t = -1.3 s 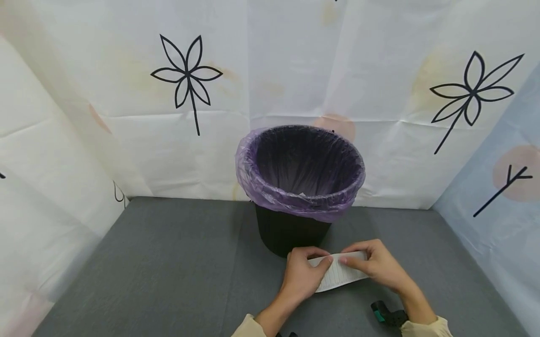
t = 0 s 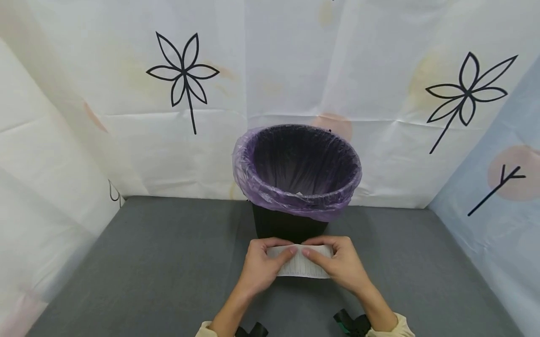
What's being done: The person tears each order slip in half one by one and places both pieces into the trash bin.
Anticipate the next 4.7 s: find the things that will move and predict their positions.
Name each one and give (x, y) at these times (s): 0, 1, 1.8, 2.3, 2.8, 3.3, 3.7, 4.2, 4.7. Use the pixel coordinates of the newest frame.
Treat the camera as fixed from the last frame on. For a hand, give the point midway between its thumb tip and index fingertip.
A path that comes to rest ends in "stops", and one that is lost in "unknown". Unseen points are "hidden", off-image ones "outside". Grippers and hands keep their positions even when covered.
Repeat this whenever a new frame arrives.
white printed order slip half: (284, 261) (281, 263) (281, 268) (279, 269) (275, 267) (273, 262) (267, 255) (263, 248) (255, 233)
white printed order slip half: (315, 262) (312, 263) (310, 270) (309, 270) (308, 268) (307, 259) (310, 255) (318, 256) (328, 244)
left hand: (296, 250) (294, 252) (293, 253) (291, 254) (288, 251) (280, 242) (269, 234) (262, 228) (253, 211)
right hand: (302, 251) (298, 252) (296, 255) (295, 256) (296, 254) (303, 248) (309, 246) (316, 244) (330, 230)

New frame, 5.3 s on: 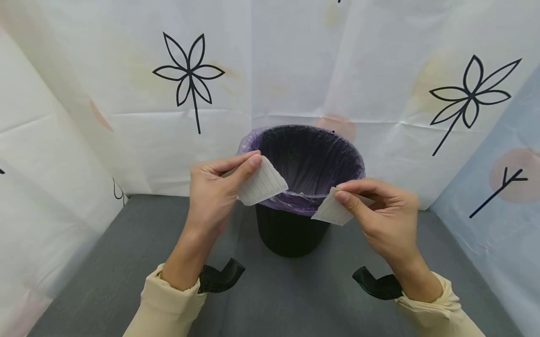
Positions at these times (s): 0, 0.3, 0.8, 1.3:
white printed order slip half: (262, 183) (273, 163) (281, 140) (282, 141)
white printed order slip half: (336, 208) (337, 183) (340, 154) (327, 147)
left hand: (258, 157) (276, 135) (293, 114) (295, 119)
right hand: (338, 193) (338, 164) (332, 128) (319, 125)

